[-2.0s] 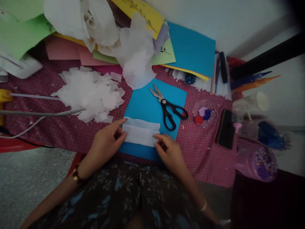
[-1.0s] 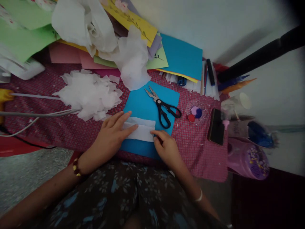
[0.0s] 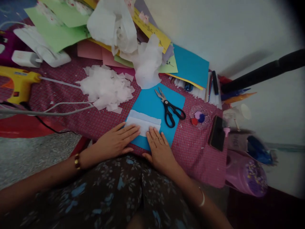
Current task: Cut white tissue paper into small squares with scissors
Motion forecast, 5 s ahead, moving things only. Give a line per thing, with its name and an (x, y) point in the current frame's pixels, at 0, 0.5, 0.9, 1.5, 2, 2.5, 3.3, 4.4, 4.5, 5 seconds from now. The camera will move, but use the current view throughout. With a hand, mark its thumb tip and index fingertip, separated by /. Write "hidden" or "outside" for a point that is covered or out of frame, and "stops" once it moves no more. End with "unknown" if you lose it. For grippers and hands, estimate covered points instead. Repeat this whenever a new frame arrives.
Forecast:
black-handled scissors: (168, 106) (168, 106) (168, 106) (168, 106) (168, 106) (168, 106) (168, 106) (168, 105) (168, 106) (174, 117)
folded white tissue paper: (143, 123) (143, 125) (144, 122) (144, 120) (145, 121) (145, 121) (146, 121) (133, 112) (131, 112) (112, 107)
left hand: (133, 149)/(140, 133) (125, 140)/(130, 126) (133, 137)/(145, 132) (132, 122)/(130, 124) (132, 117)/(128, 122) (132, 118)/(132, 113) (144, 138)/(149, 125) (135, 116)/(129, 115) (131, 114)/(126, 114) (114, 111)/(110, 109)
right hand: (143, 153)/(146, 133) (158, 153)/(155, 139) (148, 140)/(144, 129) (158, 128)/(155, 131) (157, 125)/(158, 132) (157, 124)/(159, 133) (158, 125)/(159, 118) (171, 121)/(172, 112) (172, 121)/(172, 110) (170, 125)/(169, 112)

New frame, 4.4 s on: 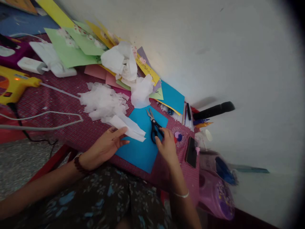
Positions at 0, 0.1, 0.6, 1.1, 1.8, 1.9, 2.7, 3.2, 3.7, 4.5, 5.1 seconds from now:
black-handled scissors: (155, 124) (155, 125) (159, 135) (152, 160) (142, 159) (142, 158) (143, 157) (140, 158) (141, 158) (143, 160) (142, 157)
folded white tissue paper: (128, 127) (126, 126) (111, 120) (110, 126) (116, 130) (116, 130) (114, 129) (120, 134) (120, 133) (128, 141) (129, 142)
left hand: (129, 130)/(123, 129) (126, 128)/(121, 127) (112, 123)/(109, 122) (115, 130)/(114, 127) (121, 137)/(121, 133) (121, 137)/(122, 133) (122, 135)/(121, 131) (124, 138)/(126, 135) (125, 137)/(125, 134) (124, 135)/(124, 138) (126, 134)/(125, 138)
right hand: (156, 138)/(158, 130) (157, 138)/(158, 129) (155, 141)/(156, 130) (154, 175)/(146, 154) (143, 171)/(137, 155) (143, 170)/(137, 155) (141, 168)/(139, 156) (143, 168)/(136, 156) (138, 169)/(137, 157) (148, 171)/(138, 158) (146, 169)/(138, 159)

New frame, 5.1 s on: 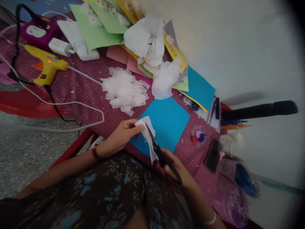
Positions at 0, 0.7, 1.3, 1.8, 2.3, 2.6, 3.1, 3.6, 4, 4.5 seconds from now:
black-handled scissors: (159, 151) (159, 151) (156, 142) (155, 140) (161, 149) (165, 155) (165, 157) (161, 158) (159, 160) (158, 159)
folded white tissue paper: (148, 135) (149, 136) (147, 139) (148, 137) (132, 111) (132, 111) (130, 114) (128, 115) stops
thin white tissue scrap: hidden hidden hidden hidden (153, 131) (156, 131) (153, 127) (156, 124) stops
left hand: (146, 127)/(144, 130) (147, 128)/(144, 132) (143, 122)/(140, 133) (143, 118)/(142, 128) (128, 108)/(123, 103) (126, 109)/(122, 102) (127, 110)/(126, 106) (126, 111)/(126, 110) (126, 111)/(124, 112) (126, 113)/(124, 113)
right hand: (165, 168)/(155, 153) (169, 165)/(155, 151) (165, 155)/(151, 145) (160, 150)/(150, 143) unknown

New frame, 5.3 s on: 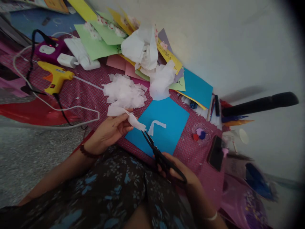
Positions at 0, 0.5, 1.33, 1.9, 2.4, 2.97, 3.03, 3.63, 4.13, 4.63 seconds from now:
black-handled scissors: (160, 156) (161, 158) (159, 158) (158, 156) (159, 155) (157, 150) (158, 151) (157, 148) stops
folded white tissue paper: (128, 116) (127, 113) (132, 116) (134, 116) (136, 117) (140, 119) (140, 119) (144, 128) stops
left hand: (131, 115)/(132, 112) (134, 117)/(132, 116) (140, 120)/(137, 121) (142, 121)/(138, 121) (145, 127)/(141, 120) (146, 132)/(143, 122) (147, 132)/(143, 121) (151, 146)/(153, 134) (144, 123)/(142, 123) (145, 125)/(142, 126)
right hand: (172, 172)/(156, 160) (174, 174)/(156, 160) (172, 175)/(154, 161) (171, 172)/(153, 159) (171, 167)/(153, 157) (168, 162)/(152, 155) (170, 166)/(151, 155) (169, 162)/(151, 155) (168, 161)/(151, 153) (168, 160)/(148, 153)

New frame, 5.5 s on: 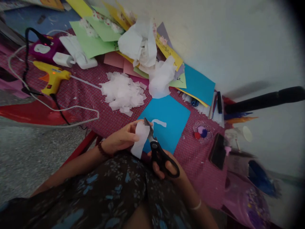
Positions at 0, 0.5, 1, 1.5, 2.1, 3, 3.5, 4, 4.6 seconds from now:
black-handled scissors: (156, 148) (161, 146) (163, 148) (158, 155) (156, 150) (156, 147) (156, 147) (159, 152) (158, 150)
folded white tissue paper: (141, 139) (139, 141) (131, 114) (135, 113) (139, 117) (138, 118) (139, 119) (144, 124) (145, 128)
left hand: (142, 139)/(151, 126) (139, 141)/(147, 135) (134, 112)/(132, 102) (139, 119)/(134, 106) (142, 124)/(137, 113) (144, 125)/(140, 115) (145, 126)/(141, 116) (147, 129)/(145, 120) (149, 133)/(148, 126)
right hand: (168, 162)/(149, 155) (170, 158)/(152, 150) (174, 164)/(158, 148) (172, 175)/(153, 154) (156, 167)/(151, 145) (160, 160)/(153, 148) (156, 160)/(154, 149) (166, 166)/(154, 149) (160, 160)/(153, 149)

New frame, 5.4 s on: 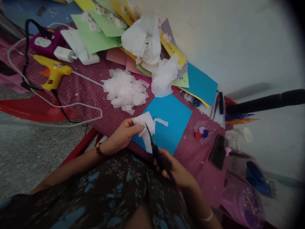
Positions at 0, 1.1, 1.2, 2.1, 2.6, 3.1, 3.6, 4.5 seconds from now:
black-handled scissors: (156, 152) (156, 149) (156, 148) (179, 118) stops
folded white tissue paper: (145, 128) (147, 137) (147, 137) (142, 128) (152, 130) (174, 129) (173, 128) (155, 115)
left hand: (146, 128)/(144, 129) (147, 134)/(148, 134) (147, 134)/(148, 133) (143, 127)/(142, 126) (152, 129)/(148, 127) (178, 128)/(172, 127) (177, 126)/(174, 124) (160, 102)/(158, 101)
right hand: (162, 175)/(152, 150) (160, 164)/(153, 149) (161, 167)/(152, 148) (178, 127)/(184, 118) (157, 132)/(156, 131) (180, 127)/(175, 128) (177, 124)/(172, 129) (193, 122)/(188, 125)

